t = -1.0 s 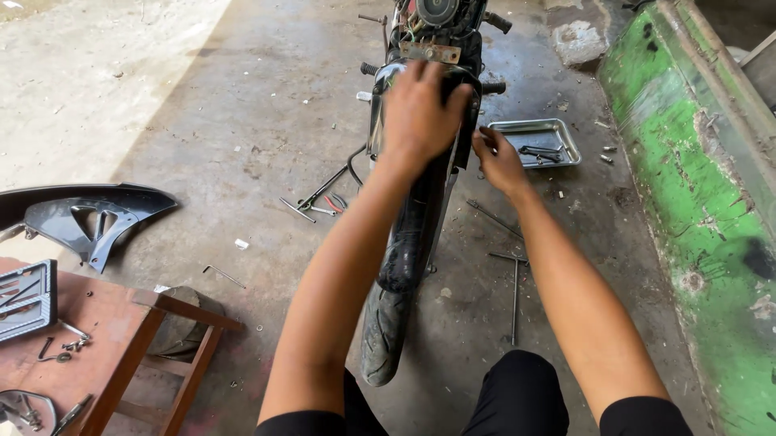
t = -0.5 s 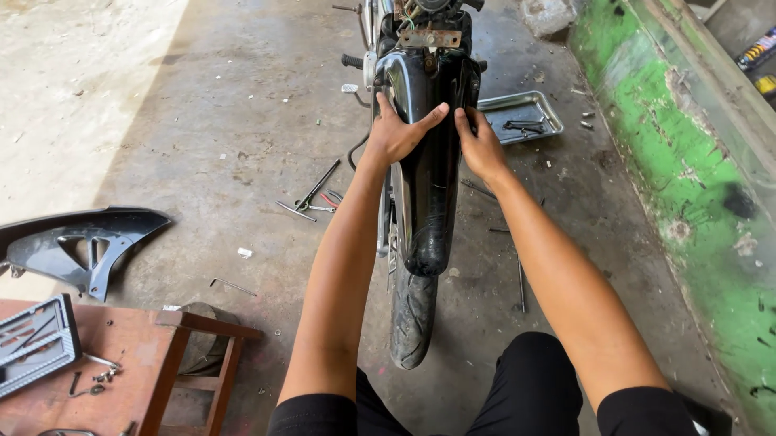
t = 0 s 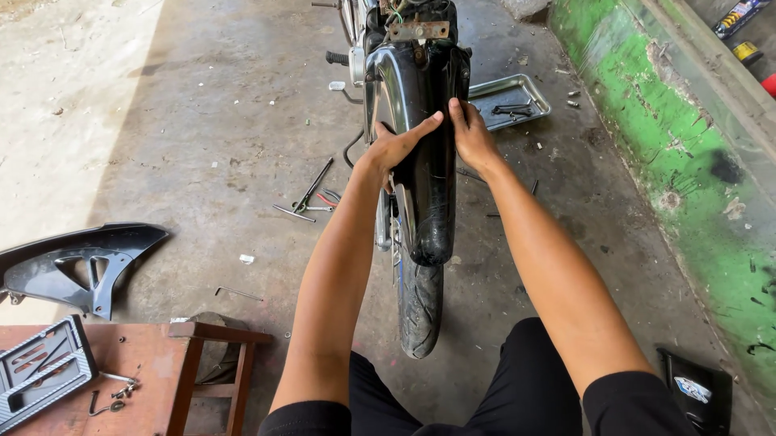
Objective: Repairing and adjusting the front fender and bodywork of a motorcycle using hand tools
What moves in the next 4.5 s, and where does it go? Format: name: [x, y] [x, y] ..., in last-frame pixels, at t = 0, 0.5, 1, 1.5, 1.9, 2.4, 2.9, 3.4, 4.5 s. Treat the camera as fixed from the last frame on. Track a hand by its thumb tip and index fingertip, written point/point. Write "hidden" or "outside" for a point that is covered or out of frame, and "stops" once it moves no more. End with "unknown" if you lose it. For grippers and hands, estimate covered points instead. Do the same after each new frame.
left hand: [445, 115]/[378, 125] [445, 120]/[388, 133] [393, 75]/[352, 83] [406, 62]/[354, 58] [408, 63]/[355, 62] [415, 59]/[383, 63] [449, 116]/[430, 50] [451, 115]/[434, 50] [447, 108]/[439, 67]
right hand: [451, 99]/[456, 105] [454, 102]/[458, 105] [453, 107]/[462, 107] [452, 125]/[454, 117] [457, 114]/[459, 116] [458, 114]/[454, 113] [452, 121]/[453, 113] [453, 109]/[452, 103] [449, 110]/[448, 111]

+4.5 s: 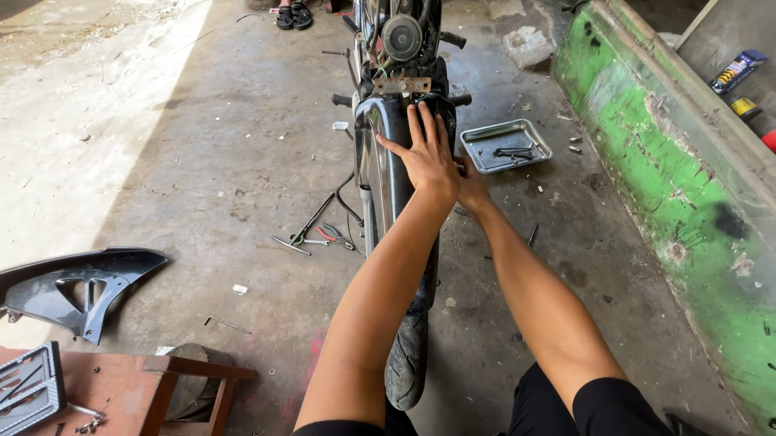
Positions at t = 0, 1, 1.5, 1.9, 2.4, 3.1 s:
left hand: [443, 160]/[436, 120] [436, 154]/[438, 117] [442, 156]/[439, 114] [445, 173]/[442, 116] [444, 169]/[440, 118] [389, 161]/[366, 125]
right hand: [448, 160]/[448, 159] [457, 128]/[459, 120] [452, 126]/[461, 121] [518, 175]/[523, 176] [546, 232]/[550, 237] [515, 226]/[522, 227]

